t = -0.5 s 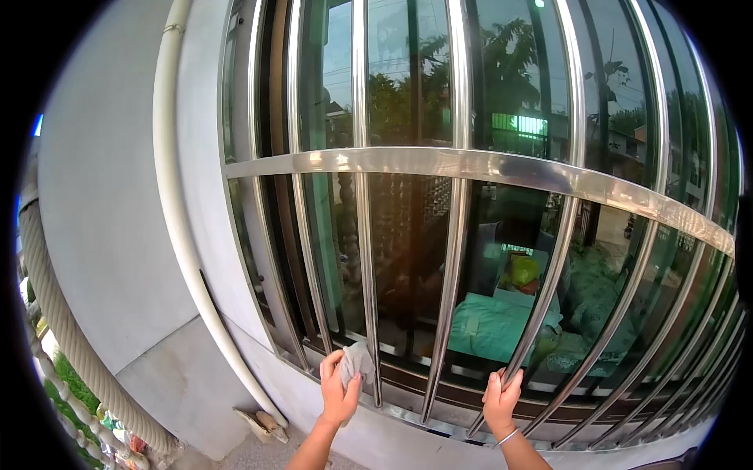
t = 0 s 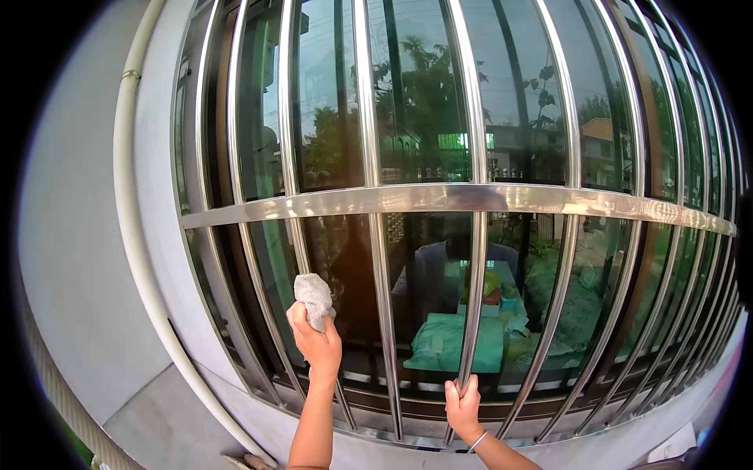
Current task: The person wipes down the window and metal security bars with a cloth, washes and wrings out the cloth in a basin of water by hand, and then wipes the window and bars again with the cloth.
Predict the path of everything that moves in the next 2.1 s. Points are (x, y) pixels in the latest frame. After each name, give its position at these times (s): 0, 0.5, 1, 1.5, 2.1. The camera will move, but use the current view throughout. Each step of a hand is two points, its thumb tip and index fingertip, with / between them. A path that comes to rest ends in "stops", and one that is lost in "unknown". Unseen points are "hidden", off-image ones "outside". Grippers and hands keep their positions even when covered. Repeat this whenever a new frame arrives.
gray cleaning cloth: (313, 297) (380, 444) (430, 443) (438, 193) (590, 208)
left hand: (324, 319)/(304, 305) (377, 458)/(377, 446) (386, 426)/(394, 411) (309, 348)/(336, 357) (316, 355)/(336, 373)
right hand: (447, 384)/(456, 386) (447, 392)/(458, 387) (450, 445)/(445, 423) (450, 158)/(458, 111) (568, 203)/(592, 156)

